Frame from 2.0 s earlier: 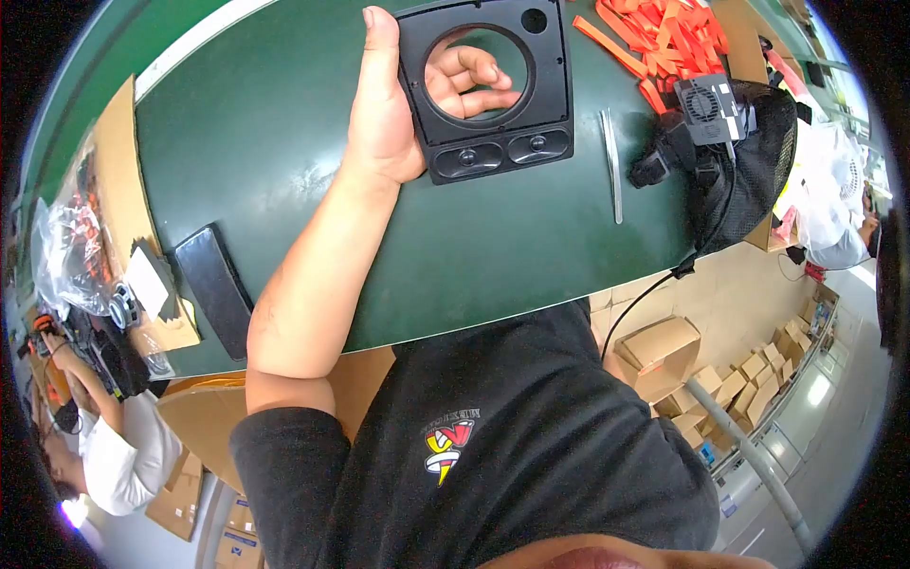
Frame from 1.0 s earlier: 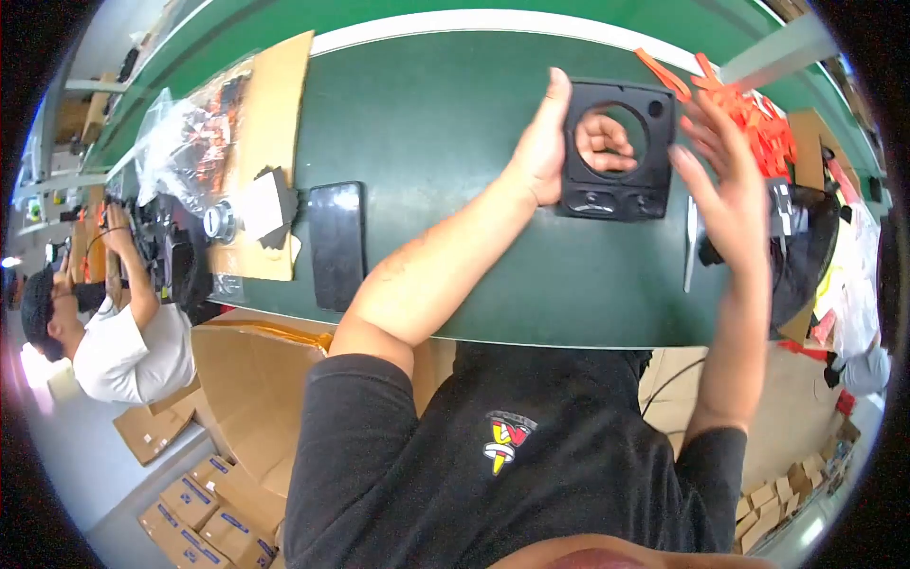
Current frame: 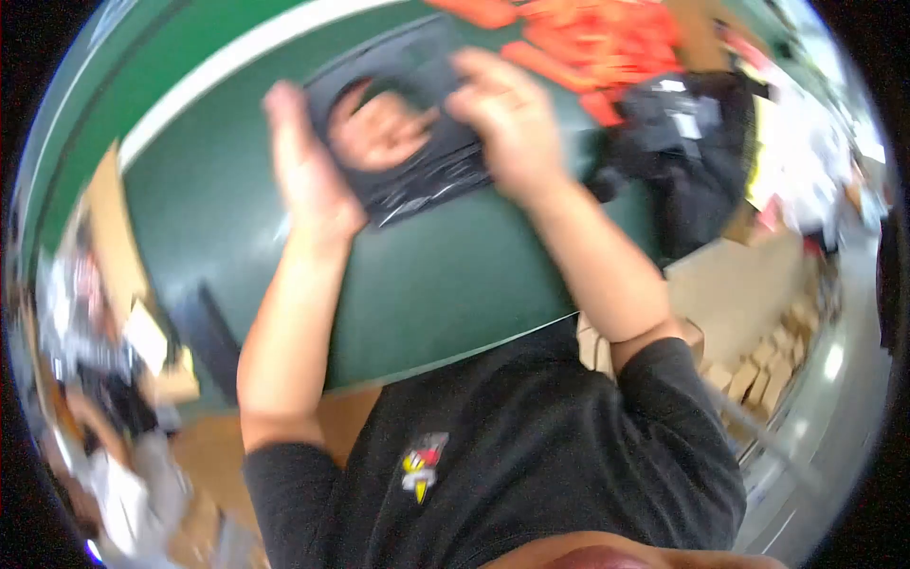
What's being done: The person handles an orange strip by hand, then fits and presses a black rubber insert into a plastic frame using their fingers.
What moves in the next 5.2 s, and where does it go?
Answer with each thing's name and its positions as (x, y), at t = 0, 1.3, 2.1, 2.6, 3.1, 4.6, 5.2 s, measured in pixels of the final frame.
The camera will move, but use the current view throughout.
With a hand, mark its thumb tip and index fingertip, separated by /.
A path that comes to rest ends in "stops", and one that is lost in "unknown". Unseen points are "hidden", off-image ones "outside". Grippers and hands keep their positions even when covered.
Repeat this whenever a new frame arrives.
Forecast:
left hand: (269, 91)/(388, 79) (281, 85)/(387, 72) (281, 87)/(381, 89) (277, 93)/(384, 83) (273, 95)/(379, 101) (272, 93)/(384, 71) (292, 94)/(381, 74)

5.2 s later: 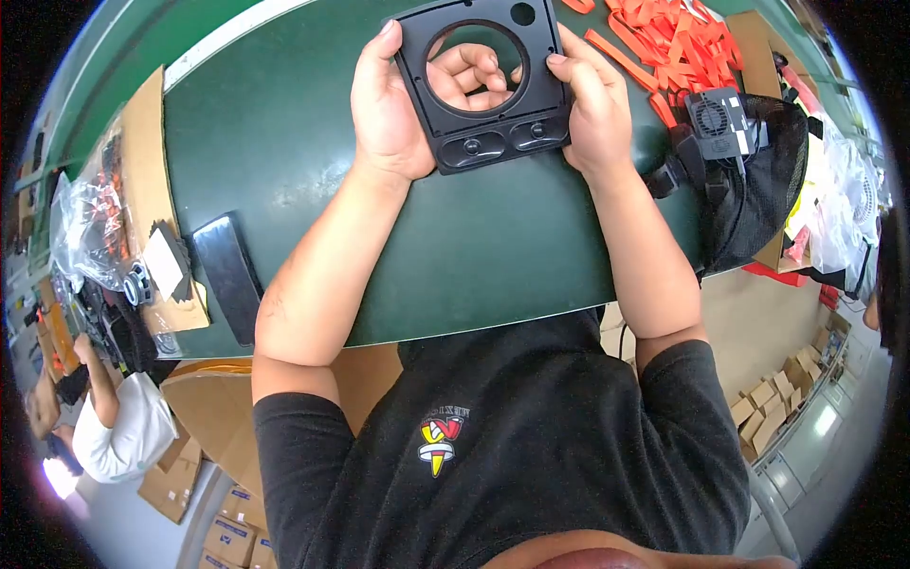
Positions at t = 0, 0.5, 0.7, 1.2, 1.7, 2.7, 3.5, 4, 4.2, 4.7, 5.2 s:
black plastic speaker frame: (485, 81) (484, 83) (484, 80) (490, 75) (495, 59) (431, 73) (409, 19) (435, 38) (431, 39) (436, 58) (436, 58)
left hand: (384, 25)/(478, 26) (385, 21)/(484, 47) (380, 24)/(480, 55) (381, 20)/(468, 35) (430, 43)/(472, 40) (397, 127)/(392, 101) (356, 57)/(356, 30) (362, 57)/(373, 37) (360, 57)/(377, 42) (356, 52)/(376, 85) (358, 49)/(388, 65)
right hand: (559, 61)/(530, 23) (552, 55)/(517, 21) (556, 53)/(525, 23) (565, 53)/(553, 27) (574, 44)/(548, 20) (557, 41)/(518, 47) (539, 50)/(518, 50) (529, 46)/(512, 38) (513, 58)/(504, 46) stops

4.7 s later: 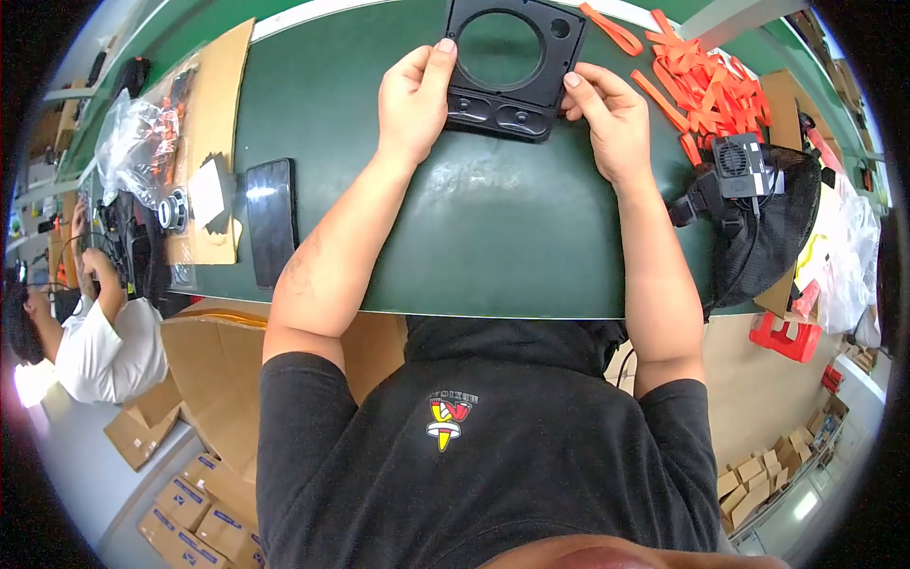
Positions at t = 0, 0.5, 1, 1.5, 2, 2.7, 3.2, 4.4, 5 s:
left hand: (445, 45)/(454, 76) (447, 42)/(467, 63) (450, 46)/(469, 56) (450, 47)/(470, 54) (451, 49)/(471, 54) (449, 52)/(470, 59) (452, 52)/(470, 59) (453, 56)/(463, 64) (458, 51)/(474, 54)

